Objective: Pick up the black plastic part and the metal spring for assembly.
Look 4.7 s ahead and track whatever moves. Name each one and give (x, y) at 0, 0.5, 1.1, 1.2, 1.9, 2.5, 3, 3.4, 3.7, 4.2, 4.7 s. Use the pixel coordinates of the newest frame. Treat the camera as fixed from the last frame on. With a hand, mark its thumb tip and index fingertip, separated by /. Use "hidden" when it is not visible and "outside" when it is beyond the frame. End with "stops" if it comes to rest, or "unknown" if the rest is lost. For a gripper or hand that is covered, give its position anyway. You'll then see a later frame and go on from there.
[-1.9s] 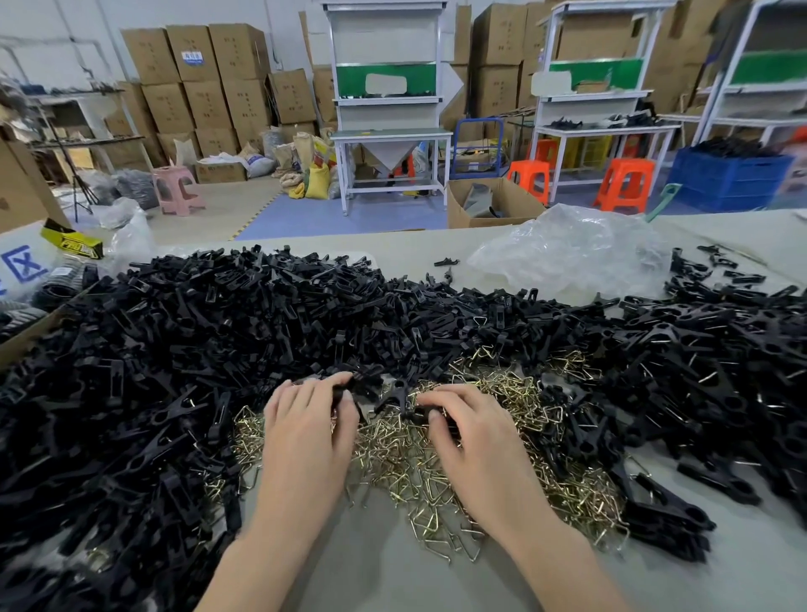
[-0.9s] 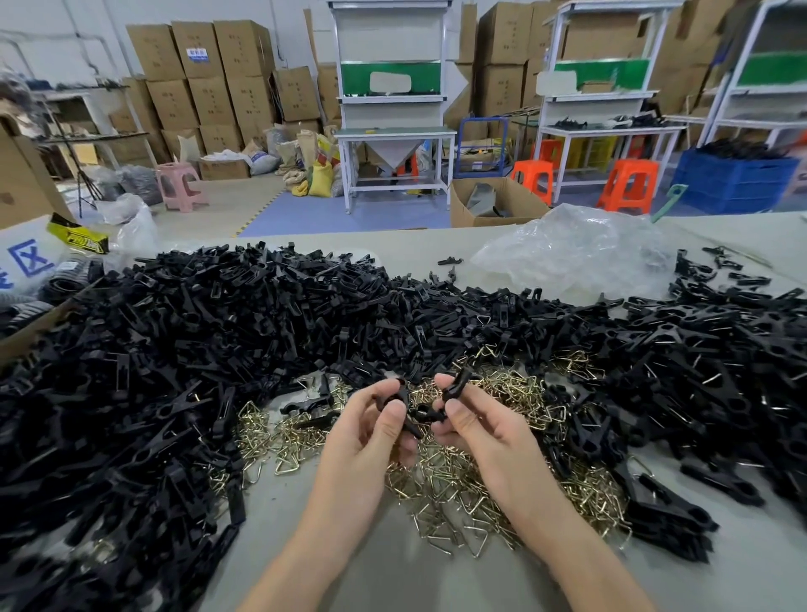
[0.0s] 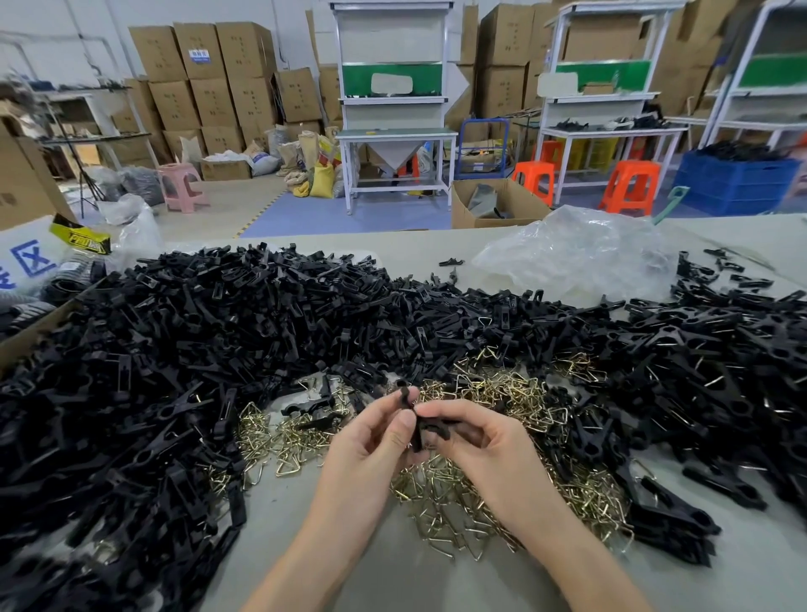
black plastic clip half: (410, 414) (418, 416) (421, 416) (421, 417) (430, 428) (462, 393) (459, 392) (445, 392) (445, 392) (429, 402) (426, 400)
black plastic clip half: (432, 427) (434, 433) (436, 420) (437, 419) (442, 423) (462, 404) (458, 404) (444, 409) (444, 409) (432, 414) (434, 414)
brass wire spring: hidden hidden hidden hidden hidden (435, 477) (395, 419) (402, 423) (397, 412) (407, 413) (412, 416)
left hand: (412, 421)/(421, 395) (417, 427)/(417, 397) (416, 431)/(419, 400) (417, 431)/(421, 400) (416, 433)/(430, 416) (447, 484)/(440, 469) (394, 425)/(393, 429) (389, 417)/(401, 409) (384, 413)/(397, 402) (403, 416)/(413, 418) (414, 424)/(429, 416)
right hand: (426, 436)/(415, 410) (439, 418)/(422, 411) (438, 427)/(432, 387) (439, 425)/(433, 384) (430, 436)/(425, 391) (461, 410)/(464, 381) (456, 406)/(463, 376) (448, 413)/(453, 382) (448, 415)/(451, 382) (434, 424)/(437, 392) (434, 427)/(434, 391)

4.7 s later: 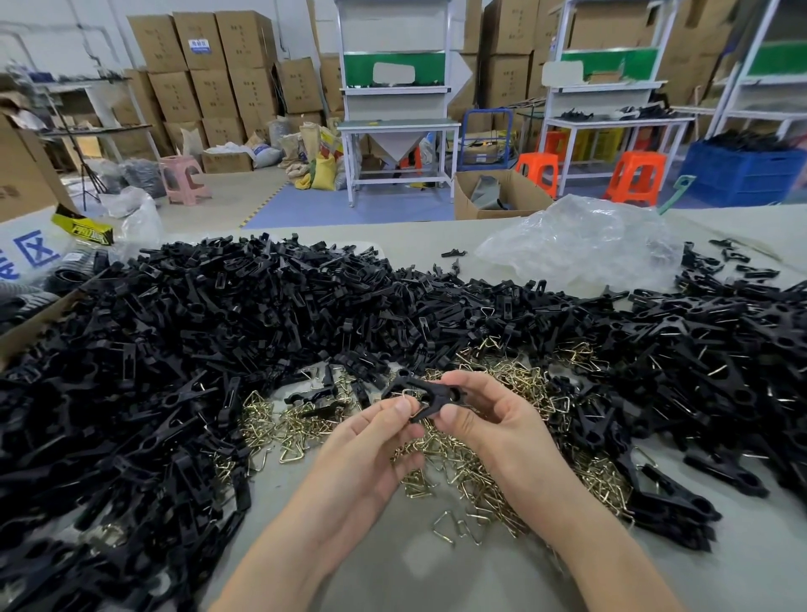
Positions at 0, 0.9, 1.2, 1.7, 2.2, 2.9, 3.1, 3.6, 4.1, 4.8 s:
black plastic clip half: (427, 387) (430, 387) (440, 379) (466, 367) (466, 368) (460, 373) (454, 376) (452, 376) (428, 389) (422, 402)
black plastic clip half: (435, 401) (438, 402) (444, 394) (466, 381) (466, 382) (460, 385) (454, 389) (451, 390) (433, 404) (428, 414)
brass wire spring: hidden hidden hidden hidden (415, 448) (400, 408) (396, 410) (409, 409) (412, 403) (412, 413)
left hand: (415, 410)/(430, 402) (410, 412)/(426, 402) (411, 407)/(411, 399) (350, 403)/(345, 366) (419, 449)/(421, 439) (390, 412)/(398, 398) (389, 405)/(393, 407) (403, 408)/(413, 400) (402, 410)/(408, 419) (413, 414)/(417, 423)
right hand: (436, 414)/(435, 379) (447, 420)/(438, 381) (451, 407)/(447, 374) (474, 394)/(473, 359) (471, 392)/(473, 358) (464, 396)/(464, 364) (459, 397)/(459, 367) (457, 400)/(457, 369) (438, 408)/(432, 373) (430, 425)/(424, 397)

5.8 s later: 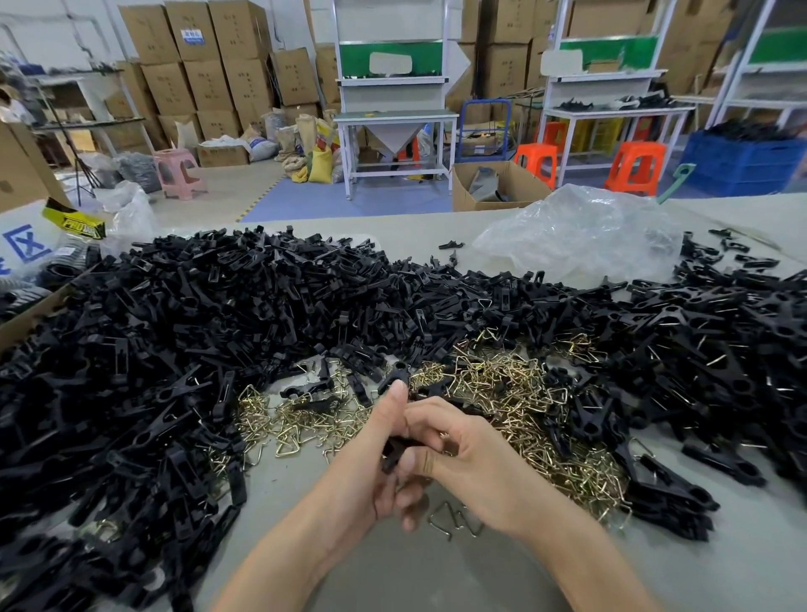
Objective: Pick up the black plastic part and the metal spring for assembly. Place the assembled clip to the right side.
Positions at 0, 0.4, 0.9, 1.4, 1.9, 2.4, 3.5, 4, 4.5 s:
black plastic clip half: (396, 384) (377, 444) hidden hidden hidden hidden hidden hidden hidden
left hand: (404, 384)/(442, 451) (430, 405)/(440, 474) (435, 409)/(449, 474) (412, 412)/(448, 426) (436, 429)/(447, 425) (417, 456)/(412, 439) (361, 393)/(369, 396) (361, 392)/(370, 395) (361, 395)/(368, 403)
right hand: (391, 451)/(379, 430) (398, 445)/(376, 384) (382, 443)/(373, 411) (394, 448)/(379, 412) (623, 252)/(559, 252) (428, 414)/(419, 387) (453, 399)/(441, 374) (401, 333)/(422, 276) (408, 353)/(414, 350)

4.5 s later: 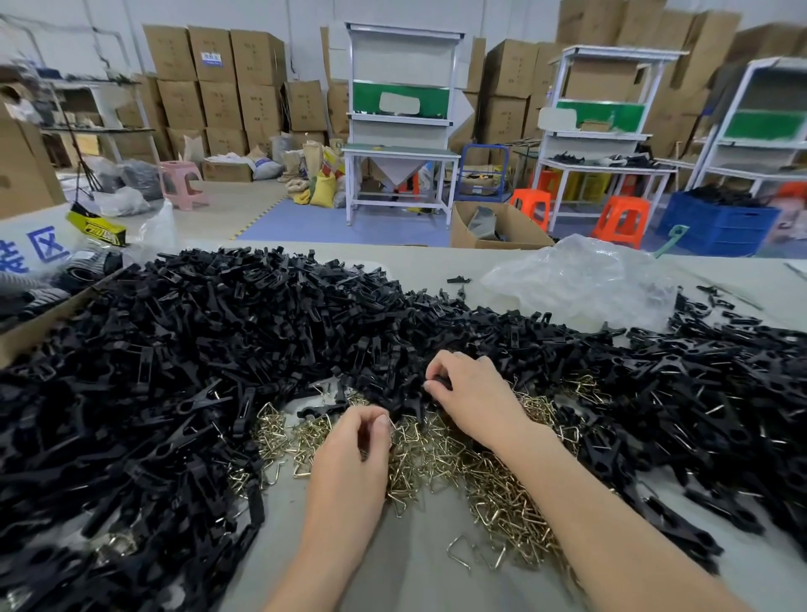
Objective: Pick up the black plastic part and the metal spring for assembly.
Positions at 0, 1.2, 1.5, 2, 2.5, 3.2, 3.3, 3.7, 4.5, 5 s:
black plastic clip half: (441, 380) (473, 410) (466, 417) (468, 417) (466, 416) (448, 422) (445, 424) (442, 426) (438, 422) (433, 421)
black plastic clip half: hidden (344, 435) (341, 435) (337, 435) (385, 421) (422, 429) stops
left hand: (385, 418)/(392, 426) (436, 442)/(439, 441) (322, 434)/(318, 412) (339, 434)/(349, 418) (400, 426)/(397, 408) (429, 441)/(430, 405) (430, 442)/(427, 400) (424, 438)/(428, 400) (424, 441)/(426, 429) (421, 434)/(414, 422)
right hand: (426, 380)/(430, 378) (452, 425)/(453, 385) (446, 435)/(447, 398) (446, 434)/(448, 398) (446, 434)/(449, 406) (436, 447)/(444, 391) (433, 451)/(443, 393) (430, 454)/(441, 394) (431, 448)/(444, 411) (426, 452)/(429, 402)

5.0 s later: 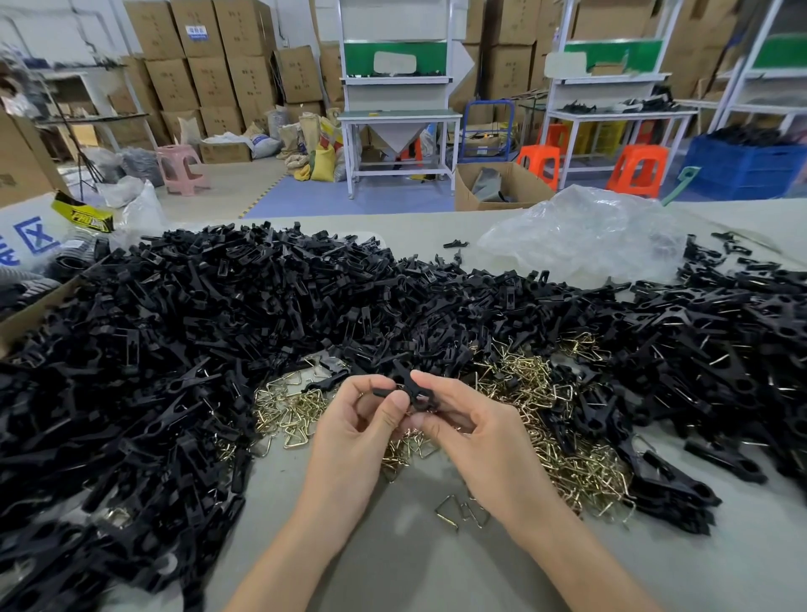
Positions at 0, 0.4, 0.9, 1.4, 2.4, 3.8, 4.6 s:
black plastic clip half: (415, 387) (425, 373) (448, 365) (447, 362) (431, 370) (405, 428) (369, 442)
black plastic clip half: (398, 395) (417, 384) (445, 376) (444, 375) (429, 382) (394, 452) (406, 453)
brass wire spring: hidden hidden (395, 426) (390, 407) (380, 381) hidden hidden
left hand: (402, 400)/(397, 389) (402, 393)/(402, 386) (406, 435)/(397, 413) (383, 405)/(396, 400) (365, 382)/(370, 374) (417, 392)/(451, 430) (404, 402)/(417, 469)
right hand: (410, 419)/(408, 368) (431, 397)/(428, 360) (457, 385)/(454, 351) (458, 383)/(453, 351) (439, 392)/(433, 357) (407, 441)/(382, 410) (412, 428)/(372, 413)

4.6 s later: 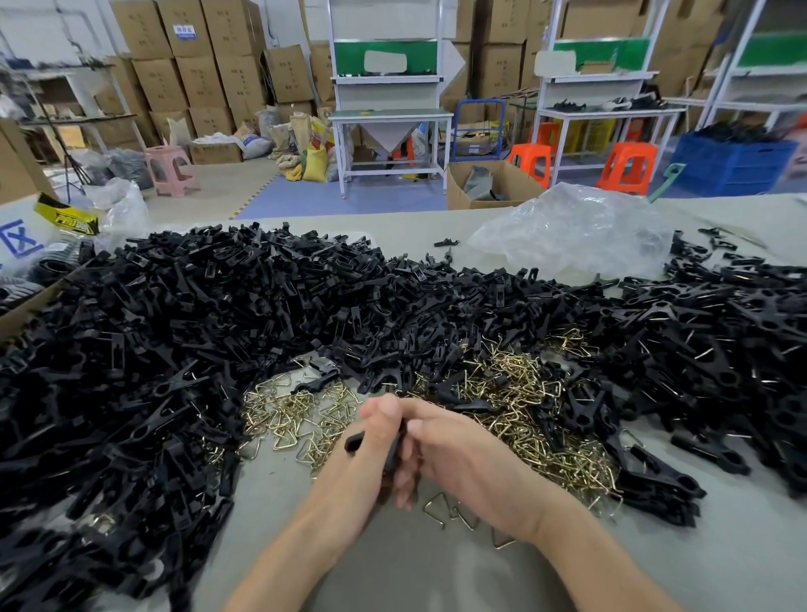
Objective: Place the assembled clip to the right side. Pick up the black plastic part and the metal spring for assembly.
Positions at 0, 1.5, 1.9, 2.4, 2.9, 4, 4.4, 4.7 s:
black plastic clip half: hidden hidden hidden (308, 380) (381, 390) hidden hidden hidden
black plastic clip half: hidden hidden hidden (387, 409) (405, 391) hidden hidden hidden
left hand: (391, 401)/(405, 467) (380, 400)/(424, 416) (245, 416)/(225, 395) (300, 394)/(317, 365) (384, 407)/(387, 375) (237, 359)/(223, 339) (261, 294)/(249, 272) (275, 261)/(233, 239)
right hand: (400, 427)/(360, 412) (499, 346)/(482, 326) (408, 411)/(376, 412) (409, 409)/(379, 400) (401, 398)/(393, 370) (406, 404)/(389, 374) (406, 348)/(385, 331) (373, 298)/(360, 278)

